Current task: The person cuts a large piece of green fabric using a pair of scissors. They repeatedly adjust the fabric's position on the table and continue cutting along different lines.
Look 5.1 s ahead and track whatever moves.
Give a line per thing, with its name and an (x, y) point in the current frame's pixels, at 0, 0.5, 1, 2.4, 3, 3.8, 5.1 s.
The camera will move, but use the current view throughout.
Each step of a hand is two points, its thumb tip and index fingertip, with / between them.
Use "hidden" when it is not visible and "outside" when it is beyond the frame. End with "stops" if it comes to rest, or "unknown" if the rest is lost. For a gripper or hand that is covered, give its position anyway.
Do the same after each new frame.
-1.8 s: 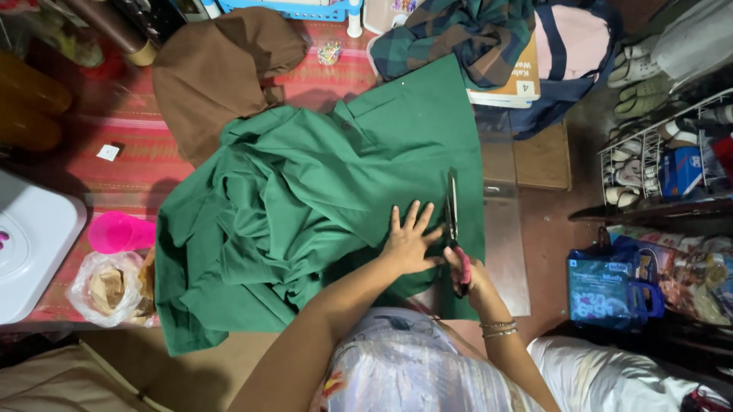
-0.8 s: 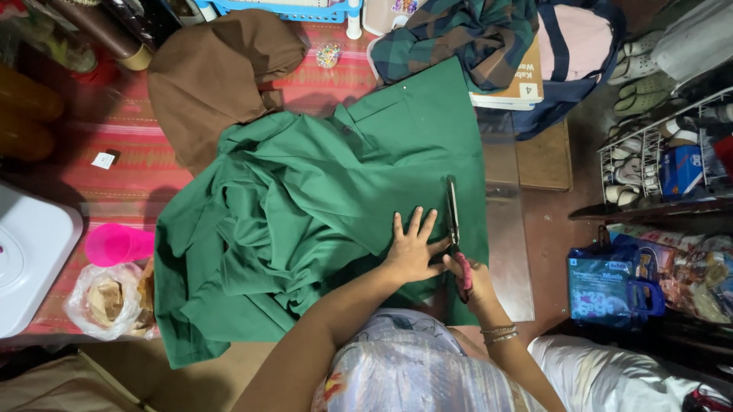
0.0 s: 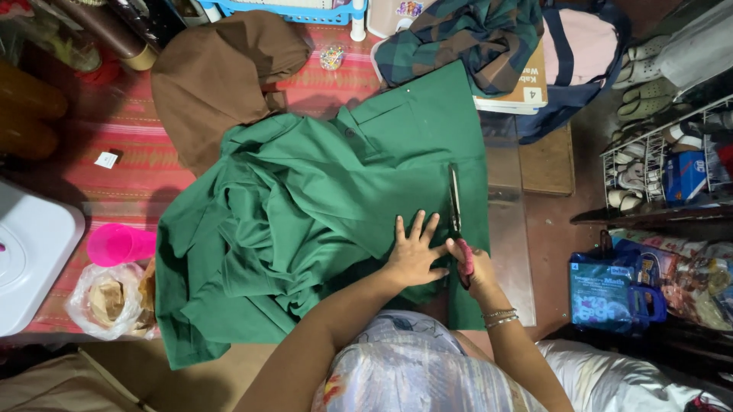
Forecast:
green fabric garment: (321, 216) (322, 216) (323, 215) (324, 222) (328, 230) (332, 238) (322, 257)
pink and black handled scissors: (458, 231) (457, 218) (458, 216) (459, 217) (511, 238) (512, 195) (511, 198)
left hand: (448, 272)/(453, 245) (447, 275)/(453, 246) (447, 275)/(454, 246) (445, 278)/(451, 250) (371, 235)/(374, 218) (336, 218)/(348, 193) (369, 281)/(352, 281)
right hand: (443, 240)/(459, 268) (446, 226)/(453, 249) (445, 227)/(460, 249) (444, 235)/(459, 247) (506, 262)/(512, 277) (491, 224)/(514, 210) (435, 295)/(442, 281)

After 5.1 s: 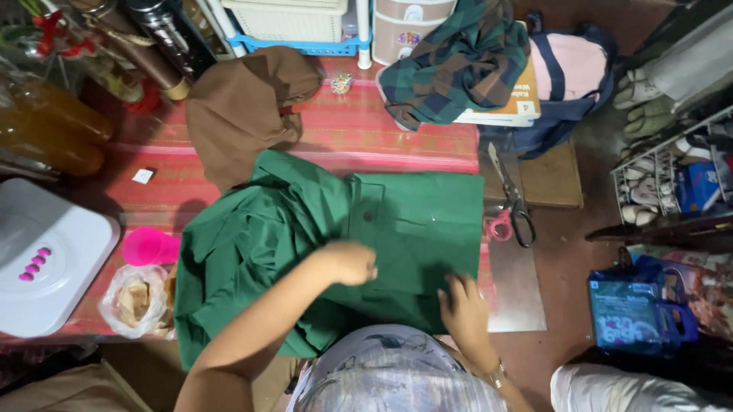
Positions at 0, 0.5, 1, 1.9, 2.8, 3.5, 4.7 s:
green fabric garment: (332, 254) (332, 255) (333, 258) (333, 238) (341, 240) (335, 245) (335, 241)
pink and black handled scissors: (511, 200) (511, 200) (511, 200) (511, 200) (514, 201) (514, 206) (464, 332)
left hand: (377, 273)/(361, 275) (360, 178)/(361, 170) (389, 199)/(382, 191) (394, 181)/(384, 155) (429, 297)/(431, 293) (437, 308)/(430, 303) (434, 303)/(445, 290)
right hand: (442, 291)/(447, 277) (419, 271)/(431, 244) (420, 272)/(431, 244) (429, 232)/(437, 208) (496, 238)/(514, 228) (513, 236)/(524, 232) (468, 356)/(467, 363)

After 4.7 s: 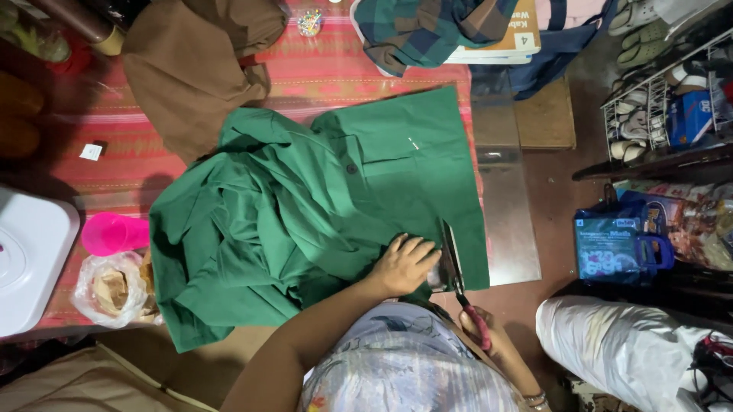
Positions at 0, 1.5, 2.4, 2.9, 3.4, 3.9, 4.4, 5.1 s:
pink and black handled scissors: (459, 288) (449, 277) (448, 268) (447, 267) (449, 258) (447, 256) (447, 244) (448, 244)
left hand: (428, 267)/(440, 253) (431, 286)/(440, 267) (437, 290)/(447, 267) (439, 287)/(446, 266) (436, 292)/(449, 270) stops
right hand: (463, 311)/(463, 317) (442, 295)/(447, 313) (443, 287)/(456, 306) (440, 289)/(460, 307) (441, 273)/(450, 290) (438, 271)/(448, 287) (439, 257)/(448, 276) (439, 260)/(451, 275)

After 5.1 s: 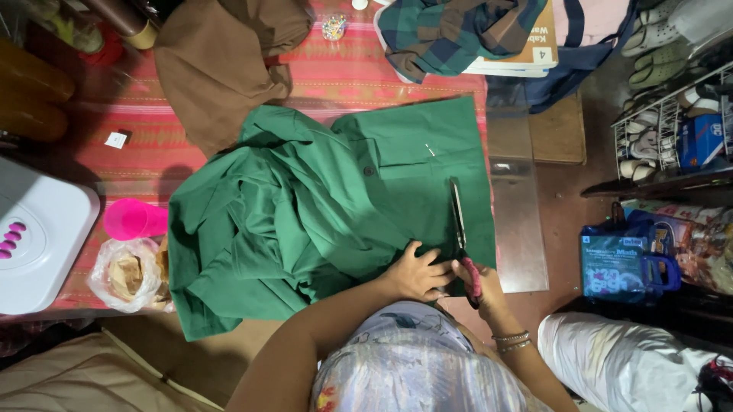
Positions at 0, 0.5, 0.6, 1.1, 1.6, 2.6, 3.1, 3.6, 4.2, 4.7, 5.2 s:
pink and black handled scissors: (462, 246) (462, 232) (462, 232) (460, 225) (459, 216) (461, 211) (458, 200) (456, 200) (456, 193) (454, 184) (453, 187)
left hand: (449, 294)/(457, 277) (447, 292)/(456, 277) (447, 291)/(457, 277) (455, 294)/(449, 280) (465, 293)/(452, 280) (434, 222)/(433, 187) (435, 216)/(426, 170) (435, 216)/(425, 171) (429, 170)/(418, 136) (419, 152)/(408, 123) (416, 152)/(415, 121)
right hand: (451, 262)/(462, 279) (451, 243)/(463, 264) (449, 244)/(463, 266) (446, 235)/(460, 261) (453, 228)/(461, 251) (453, 228)/(463, 238) (450, 210)/(455, 225) (444, 212)/(459, 232) (448, 204)/(461, 227) (443, 194)/(458, 217) (443, 198)/(458, 215)

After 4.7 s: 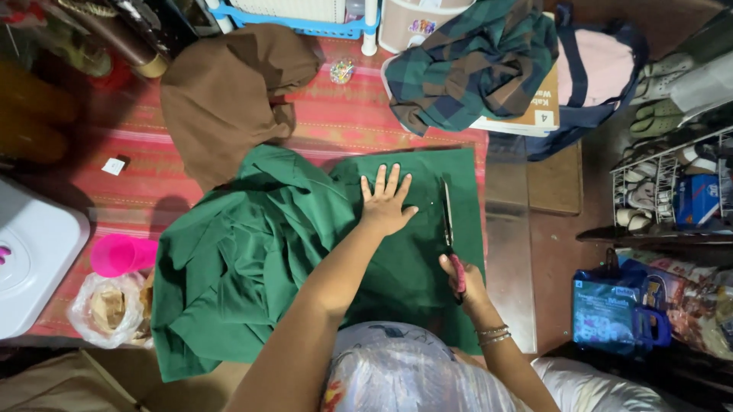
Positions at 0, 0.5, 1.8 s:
left hand: (417, 209)/(409, 177) (414, 209)/(415, 176) (413, 184)/(391, 149)

